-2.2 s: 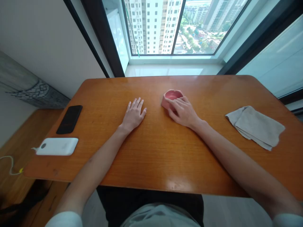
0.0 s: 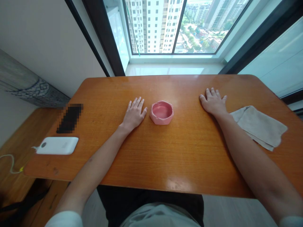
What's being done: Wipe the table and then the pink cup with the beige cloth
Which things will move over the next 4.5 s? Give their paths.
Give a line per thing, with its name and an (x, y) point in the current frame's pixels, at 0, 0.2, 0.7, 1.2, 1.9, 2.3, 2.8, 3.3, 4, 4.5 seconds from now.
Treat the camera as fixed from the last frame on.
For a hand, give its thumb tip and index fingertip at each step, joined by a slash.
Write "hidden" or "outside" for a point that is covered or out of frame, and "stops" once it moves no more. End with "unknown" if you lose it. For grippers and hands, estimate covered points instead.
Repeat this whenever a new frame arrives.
beige cloth: (260, 127) (260, 127) (260, 127) (223, 136) (169, 155) (243, 122) (220, 118) (212, 155) (144, 173) (119, 113)
left hand: (145, 108)/(143, 100) (145, 108)/(143, 100) (146, 108)/(143, 100) (146, 108)/(143, 100) (145, 109)/(143, 100) (146, 109)/(144, 100) (146, 108)/(143, 100) (146, 108)/(144, 99) (131, 99)/(137, 97) (104, 105)/(112, 102)
right hand: (200, 95)/(207, 89) (200, 95)/(207, 89) (230, 94)/(222, 92) (195, 128)/(195, 114) (148, 162)/(141, 142) (228, 106)/(236, 102) (206, 109)/(211, 101) (195, 152)/(188, 134) (131, 183)/(123, 161) (109, 111)/(108, 105)

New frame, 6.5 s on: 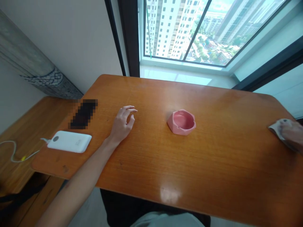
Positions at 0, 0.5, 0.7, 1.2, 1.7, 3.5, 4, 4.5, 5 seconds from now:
beige cloth: hidden hidden hidden (224, 179) (144, 152) (277, 153) (221, 115) (233, 109) (184, 125)
left hand: (132, 115)/(137, 113) (133, 116)/(138, 114) (134, 116)/(139, 115) (135, 116)/(139, 115) (132, 113)/(136, 113) (126, 113)/(131, 112) (171, 111)/(171, 103) (183, 133)/(178, 107) (184, 139)/(178, 106)

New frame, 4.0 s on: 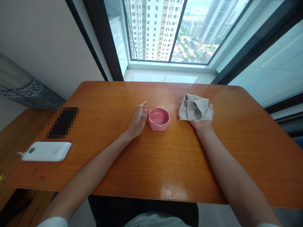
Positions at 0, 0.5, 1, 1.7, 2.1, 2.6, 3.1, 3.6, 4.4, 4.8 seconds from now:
pink faceted cup: (159, 119) (159, 119) (155, 117) (156, 118) (155, 123) (155, 127) (153, 128) stops
beige cloth: (195, 108) (202, 102) (158, 122) (168, 112) (168, 118) (164, 122) (163, 126) stops
left hand: (146, 110)/(148, 103) (159, 129)/(154, 106) (161, 134)/(152, 104) (161, 134)/(153, 106) (157, 139)/(155, 114) (157, 145)/(154, 116) (155, 143)/(153, 112) (157, 144)/(155, 115) stops
right hand: (213, 100)/(199, 96) (220, 93)/(210, 91) (154, 134)/(150, 118) (160, 112)/(163, 122) (167, 113)/(162, 120) (163, 115)/(160, 123) (162, 117)/(159, 127) (164, 114)/(160, 124) (164, 114)/(160, 125) (162, 117)/(157, 128)

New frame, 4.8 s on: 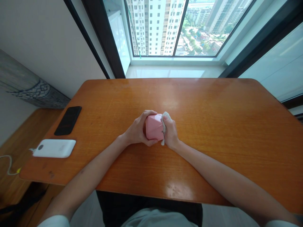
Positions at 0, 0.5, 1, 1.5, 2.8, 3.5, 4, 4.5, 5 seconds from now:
left hand: (158, 144)/(156, 115) (155, 141)/(154, 109) (160, 143)/(158, 116) (157, 146)/(156, 110) (158, 145)/(157, 116) (158, 145)/(158, 117) (156, 151)/(158, 117) (157, 143)/(155, 111) (159, 144)/(156, 114)

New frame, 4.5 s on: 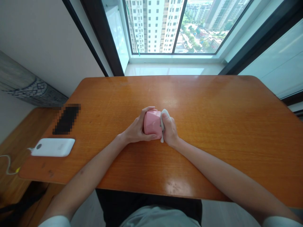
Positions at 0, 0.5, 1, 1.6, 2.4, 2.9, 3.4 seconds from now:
left hand: (157, 141)/(154, 109) (158, 142)/(155, 112) (157, 144)/(158, 115) (156, 144)/(158, 115) (159, 142)/(157, 113) (157, 143)/(158, 115) (157, 145)/(157, 112)
right hand: (163, 112)/(160, 130) (164, 112)/(160, 128) (165, 110)/(160, 125) (165, 109)/(161, 124) (164, 111)/(161, 126) (165, 108)/(160, 124) (166, 107)/(159, 123)

